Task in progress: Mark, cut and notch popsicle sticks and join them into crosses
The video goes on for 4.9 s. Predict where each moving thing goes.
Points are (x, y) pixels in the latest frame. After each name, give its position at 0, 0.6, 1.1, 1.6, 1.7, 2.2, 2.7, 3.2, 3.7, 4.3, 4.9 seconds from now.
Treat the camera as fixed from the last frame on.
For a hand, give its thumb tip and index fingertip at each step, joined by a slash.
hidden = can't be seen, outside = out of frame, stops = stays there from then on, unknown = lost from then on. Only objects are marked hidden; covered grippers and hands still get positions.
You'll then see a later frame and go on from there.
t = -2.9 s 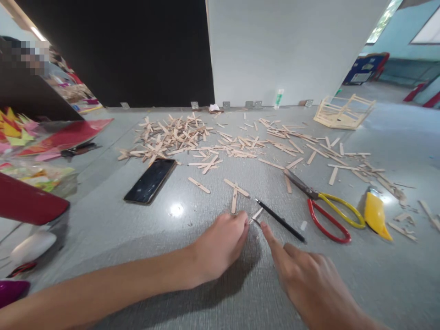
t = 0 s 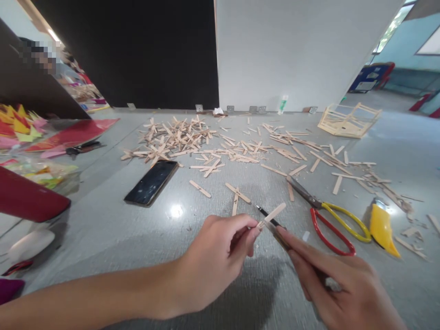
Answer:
marked wooden popsicle stick: (263, 223) (263, 220) (265, 223) (267, 221) (267, 221) (266, 223) (262, 222) (257, 217) (259, 226) (256, 240) (257, 235)
slim brass-colored craft knife: (290, 248) (294, 250) (291, 251) (289, 257) (291, 256) (293, 251) (291, 253) (297, 249) (276, 247) (270, 255) (267, 248)
left hand: (258, 230)/(252, 256) (257, 230)/(252, 254) (260, 233)/(254, 258) (274, 230)/(266, 259) (274, 228)/(266, 257) (272, 229)/(263, 257) (257, 216)/(254, 240) (250, 216)/(247, 237) (252, 227)/(239, 250) (249, 241)/(239, 261) (253, 239)/(244, 260)
right hand: (293, 260)/(273, 231) (297, 260)/(277, 230) (298, 261)/(272, 233) (291, 263)/(267, 236) (293, 262)/(269, 235) (300, 263)/(280, 233) (298, 262)/(276, 234) (299, 257)/(282, 230) (305, 275)/(274, 247) (305, 287)/(272, 251) (306, 285)/(271, 242)

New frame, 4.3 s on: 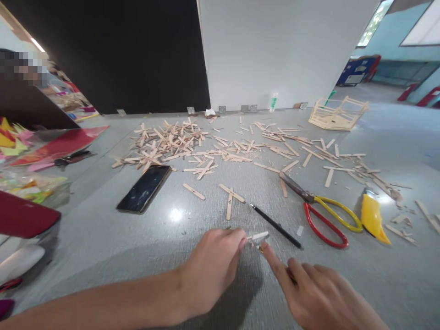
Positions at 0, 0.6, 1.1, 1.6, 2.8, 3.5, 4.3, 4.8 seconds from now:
marked wooden popsicle stick: (251, 238) (251, 233) (253, 219) (245, 211) (261, 237) (261, 231) (258, 231) (259, 234)
slim brass-colored craft knife: (265, 252) (263, 245) (275, 243) (280, 238) (302, 250) (281, 251) (280, 253) (277, 257)
left hand: (244, 239)/(235, 261) (248, 238)/(240, 260) (252, 230)/(249, 226) (244, 222)/(235, 246) (268, 246)/(253, 274) (253, 242)/(250, 271) (232, 254)/(247, 263) (233, 248)/(249, 270)
right hand: (301, 281)/(267, 248) (302, 279)/(266, 239) (278, 250)/(261, 230) (274, 239)/(262, 232) (296, 247)/(283, 242) (298, 262)/(284, 237) (291, 271)/(276, 238) (283, 268)/(264, 238)

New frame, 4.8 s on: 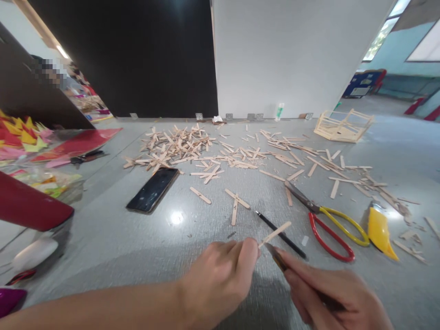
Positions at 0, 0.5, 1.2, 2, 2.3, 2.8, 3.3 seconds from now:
marked wooden popsicle stick: (265, 241) (263, 236) (275, 261) (269, 265) (270, 261) stops
slim brass-colored craft knife: (283, 265) (278, 258) (302, 245) (298, 262) (296, 258) (299, 251) (296, 253)
left hand: (239, 253)/(254, 276) (250, 252)/(247, 271) (273, 259)/(272, 290) (266, 268)/(267, 279) (260, 261)/(267, 270) (263, 260)/(266, 268) (262, 258)/(265, 268)
right hand: (288, 276)/(270, 245) (302, 288)/(284, 249) (285, 242)/(288, 258) (280, 258)/(286, 276) (278, 256)/(288, 278) (281, 249)/(287, 271) (277, 250)/(282, 270)

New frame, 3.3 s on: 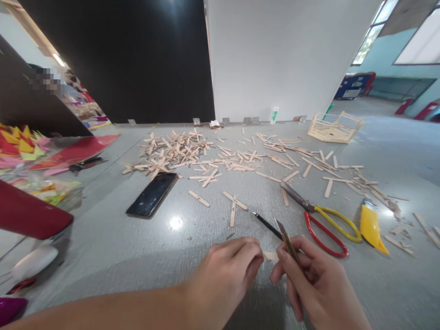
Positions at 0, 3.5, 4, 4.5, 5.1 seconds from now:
marked wooden popsicle stick: (267, 256) (271, 248) (265, 241) (258, 233) (273, 252)
slim brass-colored craft knife: (291, 250) hidden hidden (295, 242) (314, 247)
left hand: (259, 256)/(263, 266) (254, 264)/(264, 256) (251, 259)/(258, 265) (260, 234)/(261, 254) (267, 256)/(274, 255)

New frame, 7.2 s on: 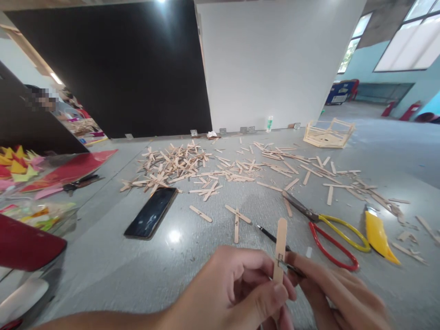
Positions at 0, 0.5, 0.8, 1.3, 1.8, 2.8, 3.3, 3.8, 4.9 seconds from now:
marked wooden popsicle stick: (279, 258) (282, 257) (284, 259) (296, 279) (290, 275) (290, 270) (286, 265) (291, 267) (291, 274)
left hand: (303, 280)/(289, 307) (300, 270)/(288, 301) (299, 274)/(289, 311) (314, 299)/outside (314, 295)/(285, 324) (311, 294)/(293, 325) (309, 283)/(291, 314) (315, 288)/(292, 313) (316, 310)/outside
right hand: (304, 275)/(284, 261) (300, 274)/(284, 277) (308, 277)/(299, 255) (302, 298)/(302, 325) (295, 295)/(293, 325) (300, 285)/(298, 304) (287, 274)/(294, 307) (301, 290)/(302, 290) (301, 296)/(302, 314)

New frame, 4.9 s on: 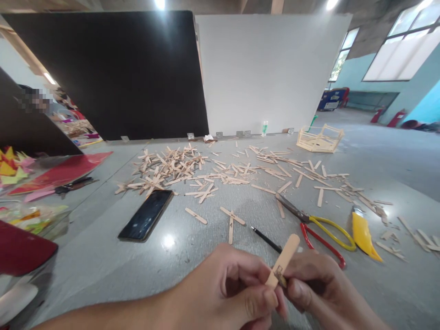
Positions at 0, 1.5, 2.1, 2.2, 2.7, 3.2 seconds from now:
marked wooden popsicle stick: (278, 269) (260, 241) (246, 241) (248, 242) (246, 234) (237, 222)
slim brass-colored craft knife: hidden (281, 256) (282, 258) (280, 258) (259, 264) (271, 266)
left hand: (297, 297)/(284, 329) (270, 253)/(262, 250) (250, 240)/(251, 267) (243, 235)/(245, 269) (244, 234)/(252, 251) (239, 223)/(243, 230)
right hand: (286, 288)/(288, 306) (292, 262)/(278, 275) (292, 265)/(276, 263) (291, 265)/(275, 266) (265, 263)/(255, 263) (330, 232)/(321, 232)

